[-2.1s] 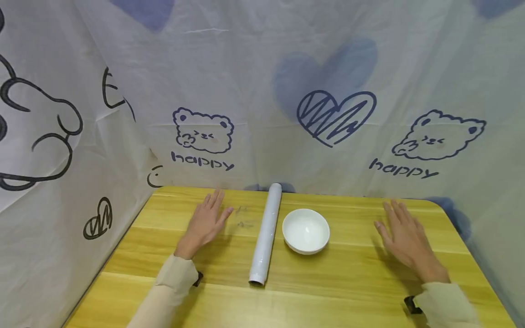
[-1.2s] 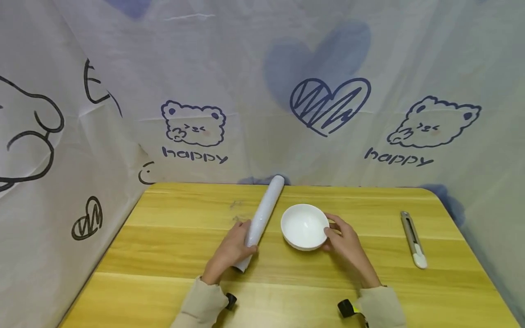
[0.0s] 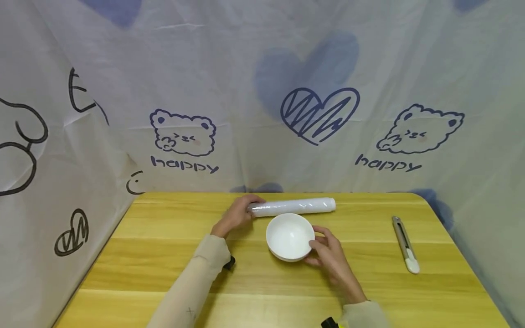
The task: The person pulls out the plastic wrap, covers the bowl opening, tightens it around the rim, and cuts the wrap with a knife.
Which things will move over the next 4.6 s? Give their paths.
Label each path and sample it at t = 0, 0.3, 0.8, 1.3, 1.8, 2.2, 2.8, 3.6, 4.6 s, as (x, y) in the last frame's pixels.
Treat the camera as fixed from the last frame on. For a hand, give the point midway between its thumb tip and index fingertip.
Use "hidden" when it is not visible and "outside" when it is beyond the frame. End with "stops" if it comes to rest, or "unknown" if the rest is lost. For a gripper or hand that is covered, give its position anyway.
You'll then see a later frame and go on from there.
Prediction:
roll of plastic wrap: (290, 208) (291, 206) (285, 207) (283, 208) (283, 209) (285, 209) (286, 207) (285, 203) (285, 198)
left hand: (256, 205) (258, 203) (253, 204) (250, 205) (248, 205) (260, 208) (260, 197) (258, 179) (256, 160)
right hand: (306, 231) (307, 223) (306, 204) (311, 205) (312, 201) (312, 194) (315, 188) (314, 176) (316, 158)

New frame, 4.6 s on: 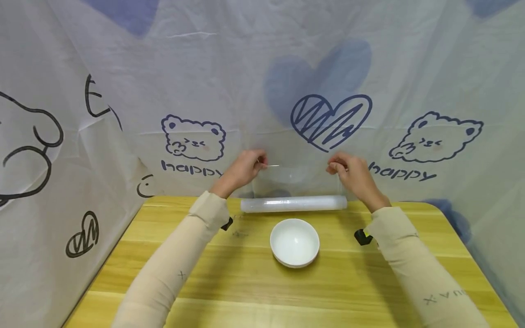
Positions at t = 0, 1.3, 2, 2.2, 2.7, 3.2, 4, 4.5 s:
roll of plastic wrap: (294, 204) (292, 210) (293, 217) stops
left hand: (265, 166) (264, 154) (264, 187) (264, 196) (264, 232) (266, 262) (265, 281) (265, 269)
right hand: (326, 165) (329, 155) (338, 187) (340, 195) (345, 233) (345, 258) (337, 282) (331, 270)

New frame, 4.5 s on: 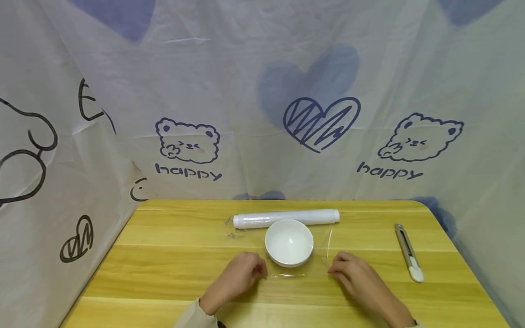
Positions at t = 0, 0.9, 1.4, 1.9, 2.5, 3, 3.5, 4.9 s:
roll of plastic wrap: (286, 218) (286, 218) (286, 218) (285, 217) (283, 215) (300, 229) (308, 242) (308, 239)
white bowl: (289, 242) (287, 239) (286, 237) (285, 237) (284, 233) (281, 238) (280, 236) (272, 229)
left hand: (261, 269) (263, 242) (262, 234) (265, 242) (275, 240) (271, 240) (268, 236) (263, 228)
right hand: (325, 267) (309, 242) (306, 233) unknown

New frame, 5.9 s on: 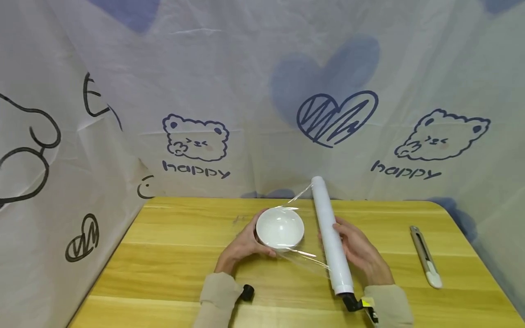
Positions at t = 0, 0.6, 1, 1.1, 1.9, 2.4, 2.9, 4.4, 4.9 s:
roll of plastic wrap: (330, 233) (335, 232) (340, 234) (344, 235) (348, 245) stops
grey and white utility knife: (425, 256) (425, 256) (425, 256) (425, 256) (425, 256) (418, 234) hidden (405, 242) (385, 229)
left hand: (269, 227) (269, 226) (268, 226) (268, 226) (268, 227) (268, 226) (268, 226) (267, 226) (268, 209)
right hand: (325, 218) (329, 220) (332, 220) (334, 221) (339, 229) (390, 220) unknown

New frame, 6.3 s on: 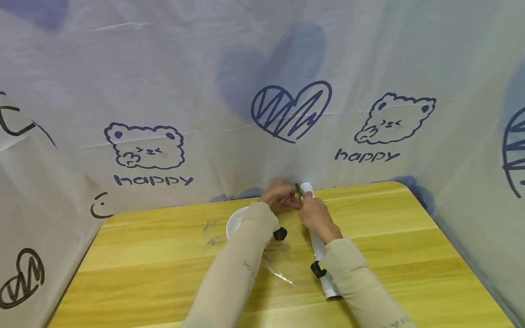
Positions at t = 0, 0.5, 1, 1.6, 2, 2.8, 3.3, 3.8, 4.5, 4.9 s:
grey and white utility knife: (301, 195) (300, 195) (304, 203) (306, 211) (307, 220) (310, 240) (313, 256) (318, 272) (327, 299) (341, 309)
right hand: (301, 200) (299, 200) (303, 209) (306, 218) (306, 227) (312, 245) (315, 261) (320, 279) (323, 306) (338, 303)

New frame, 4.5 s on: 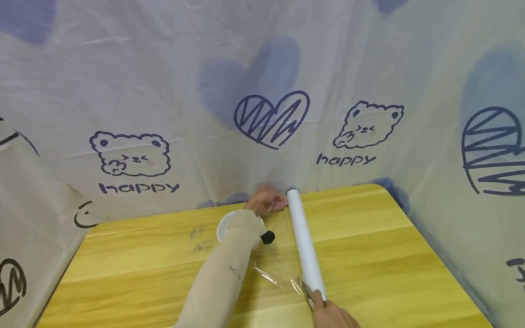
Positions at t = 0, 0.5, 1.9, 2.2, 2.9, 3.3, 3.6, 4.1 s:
white bowl: (229, 227) (229, 227) (242, 231) stops
grey and white utility knife: (309, 295) (322, 304) (348, 219) (347, 223) (349, 226) stops
left hand: (281, 196) (276, 195) (227, 231) stops
right hand: (306, 303) (320, 300) (342, 212) (340, 215) unknown

